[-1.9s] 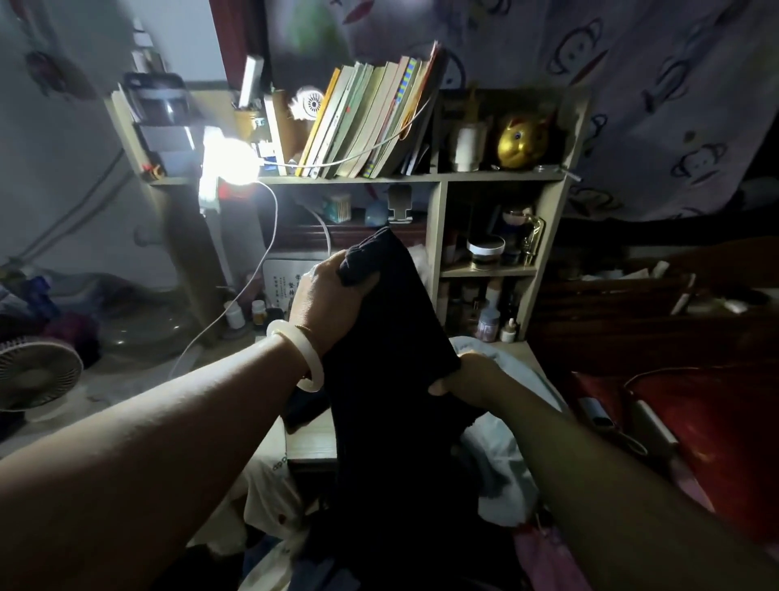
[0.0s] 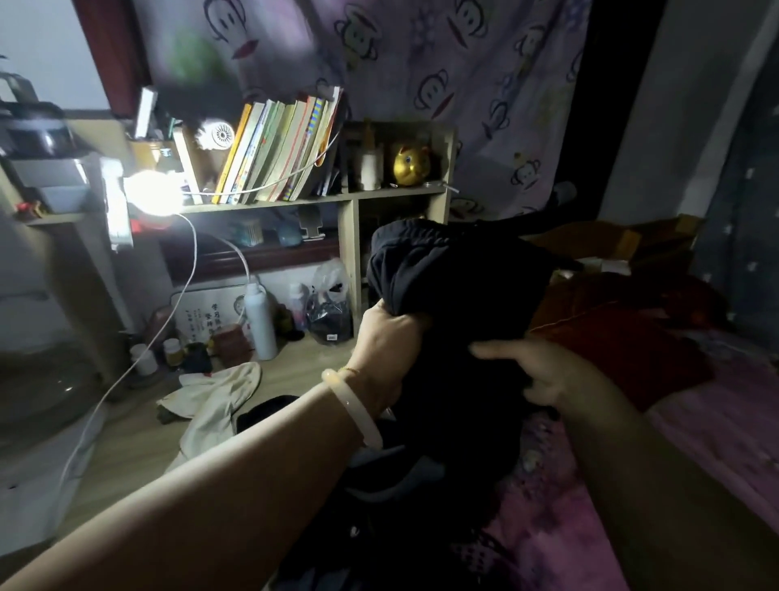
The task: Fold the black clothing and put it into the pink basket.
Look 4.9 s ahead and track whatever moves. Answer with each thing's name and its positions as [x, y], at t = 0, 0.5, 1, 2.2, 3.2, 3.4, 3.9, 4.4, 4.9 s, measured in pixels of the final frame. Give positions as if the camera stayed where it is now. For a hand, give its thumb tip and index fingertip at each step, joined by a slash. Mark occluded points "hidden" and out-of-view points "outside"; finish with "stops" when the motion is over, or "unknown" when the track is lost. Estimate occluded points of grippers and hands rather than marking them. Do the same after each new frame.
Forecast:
black garment: [463, 341] [461, 365] [419, 418] [356, 404] [358, 451] [368, 447] [368, 423] [342, 409] [353, 414]
left hand: [435, 326]/[438, 312] [458, 357]/[451, 340] [404, 393]/[406, 380] [332, 399]/[321, 359] [349, 388]/[337, 337] [343, 410]/[304, 333] [340, 400]/[326, 382] [310, 380]/[305, 368] [316, 354]/[321, 362]

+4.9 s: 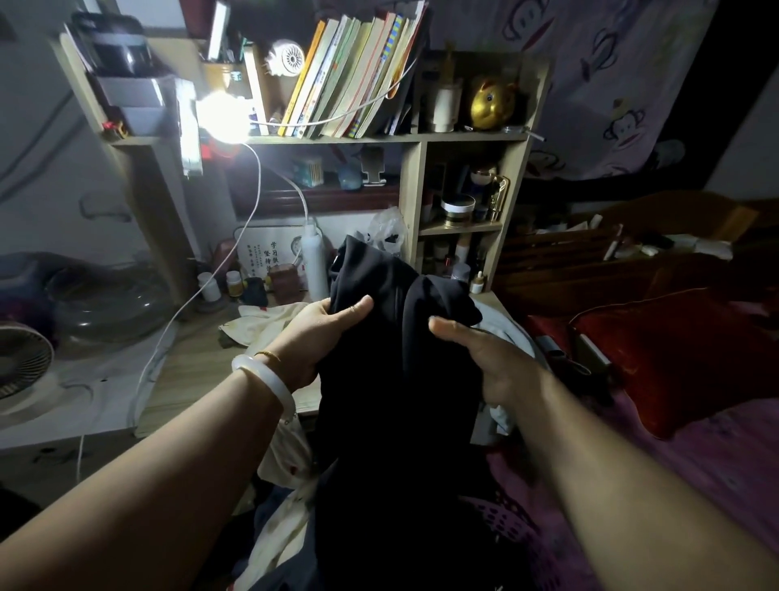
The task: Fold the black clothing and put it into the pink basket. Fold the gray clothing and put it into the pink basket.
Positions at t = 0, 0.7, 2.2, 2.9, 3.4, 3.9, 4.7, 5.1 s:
black garment: [399, 366] [437, 337] [470, 362] [509, 507] [469, 578] stops
light gray garment: [502, 335] [502, 335] [502, 335] [502, 335] [502, 335] [502, 335] [517, 289] [524, 315]
left hand: [372, 299]/[375, 308] [419, 445]/[368, 360] [417, 403]/[430, 386] [505, 479]/[491, 484] unknown
right hand: [424, 333]/[410, 335] [471, 291]/[463, 300] [504, 360]/[497, 358] [551, 486]/[544, 488] [574, 500]/[568, 503] [505, 375]/[503, 377] [473, 348]/[478, 346] [484, 319]/[473, 324]

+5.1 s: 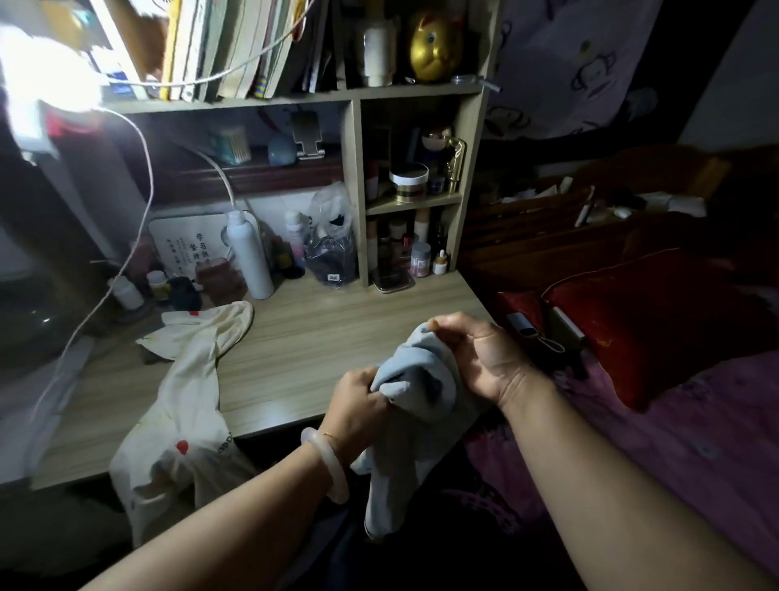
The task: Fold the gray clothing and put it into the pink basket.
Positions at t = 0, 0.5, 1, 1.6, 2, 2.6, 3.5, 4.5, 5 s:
light gray garment: [411, 408] [355, 480] [323, 470] [313, 470] [328, 452] [341, 442] [338, 466] [349, 428] [411, 431]
left hand: [397, 389]/[395, 398] [308, 382]/[303, 390] [206, 407]/[210, 411] [237, 438]/[250, 425] [251, 398]/[268, 408] [302, 445]/[287, 386] [293, 439]/[297, 386] [304, 431]/[294, 436] [378, 441]/[387, 439]
right hand: [430, 324]/[419, 329] [401, 381]/[380, 381] [397, 353]/[370, 349] [378, 381]/[375, 371] [336, 358]/[351, 353] [305, 344]/[286, 342] [322, 407]/[323, 391] [342, 398]/[331, 404] [457, 433]/[455, 426]

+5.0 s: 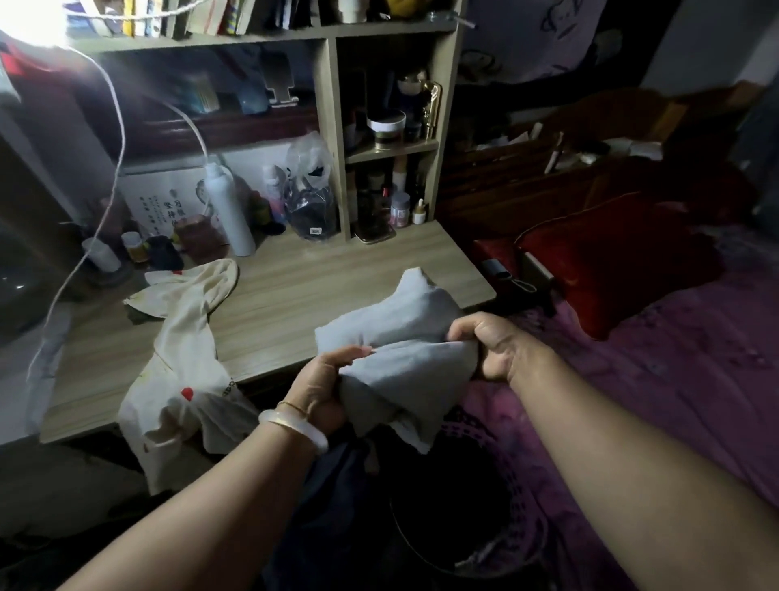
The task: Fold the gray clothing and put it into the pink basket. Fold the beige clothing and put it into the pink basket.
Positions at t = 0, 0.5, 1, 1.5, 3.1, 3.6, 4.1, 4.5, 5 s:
light gray garment: [402, 359] [522, 390] [417, 520] stops
beige patterned pants: [183, 366] [183, 366] [183, 366] [183, 366] [275, 408] [314, 371] [316, 378] [318, 396] [295, 409]
left hand: [377, 357]/[385, 355] [483, 409]/[470, 405] [354, 392]/[351, 382] [206, 410]/[223, 392] [234, 347]/[260, 362] [327, 400]/[325, 355] [290, 325]/[301, 337] [254, 331]/[254, 284] [227, 320]/[255, 310]
right hand: [446, 346]/[445, 340] [549, 419]/[557, 407] [470, 386]/[464, 383] [245, 377]/[230, 375] [274, 364]/[247, 343] [358, 313]/[353, 334] [321, 293]/[311, 331] [339, 348]/[304, 321] [326, 364]/[319, 335]

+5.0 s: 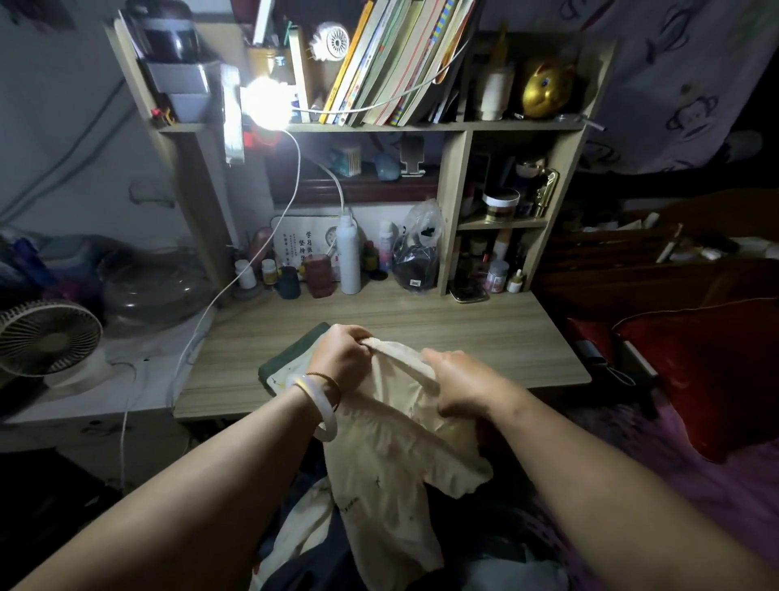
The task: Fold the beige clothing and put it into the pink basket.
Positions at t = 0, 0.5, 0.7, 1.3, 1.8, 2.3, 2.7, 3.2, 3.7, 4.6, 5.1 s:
beige patterned pants: [389, 445] [390, 440] [382, 436] [393, 433] [436, 404] [456, 412] [427, 477] [423, 435] [394, 356] [460, 400] [547, 514]
left hand: [355, 350]/[378, 346] [363, 445]/[379, 392] [330, 368]/[342, 377] [402, 356]/[417, 368] [437, 435]/[443, 423] [445, 410]/[450, 404] [447, 395]/[450, 402] [419, 473]/[428, 397] [410, 414]/[404, 410] [430, 413]/[458, 422] [527, 492]/[529, 486]
right hand: [427, 409]/[424, 381] [501, 345]/[485, 333] [438, 357]/[440, 351] [397, 391]/[394, 350] [442, 329]/[430, 307] [476, 300]/[482, 294] [427, 431]/[425, 372] [432, 363]/[434, 366] [410, 310]/[398, 309] [511, 396]/[475, 393] [603, 496]/[582, 500]

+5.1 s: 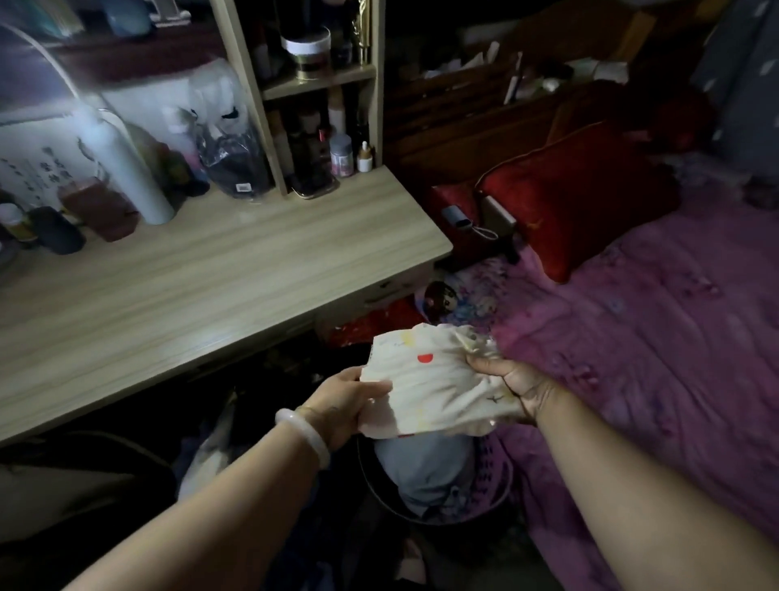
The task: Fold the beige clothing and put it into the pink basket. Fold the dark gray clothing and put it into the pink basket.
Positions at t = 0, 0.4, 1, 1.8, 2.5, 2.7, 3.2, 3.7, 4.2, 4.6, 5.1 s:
beige patterned pants: [432, 384] [423, 447] stops
dark gray garment: [304, 536] [304, 536] [304, 536] [253, 525] [237, 490] [248, 466] [249, 390] [235, 402] [225, 398] [243, 417] [243, 427]
left hand: [392, 389]/[397, 379] [342, 413]/[344, 408] [193, 456]/[191, 438] [211, 499]/[198, 474] [178, 410]/[196, 407] [153, 356]/[195, 361] [164, 377]/[176, 370] [138, 405]/[124, 356] [180, 430]/[221, 400] [224, 419]/[244, 417] [175, 383]/[219, 354]
right hand: [462, 364]/[449, 371] [480, 393]/[488, 389] [273, 420]/[267, 418] [230, 469]/[229, 467] [253, 421]/[258, 414] [266, 417]/[270, 448] [296, 308]/[282, 284] [334, 227]/[298, 198] [209, 148]/[227, 139] [212, 172]/[243, 178] [272, 292]/[238, 339]

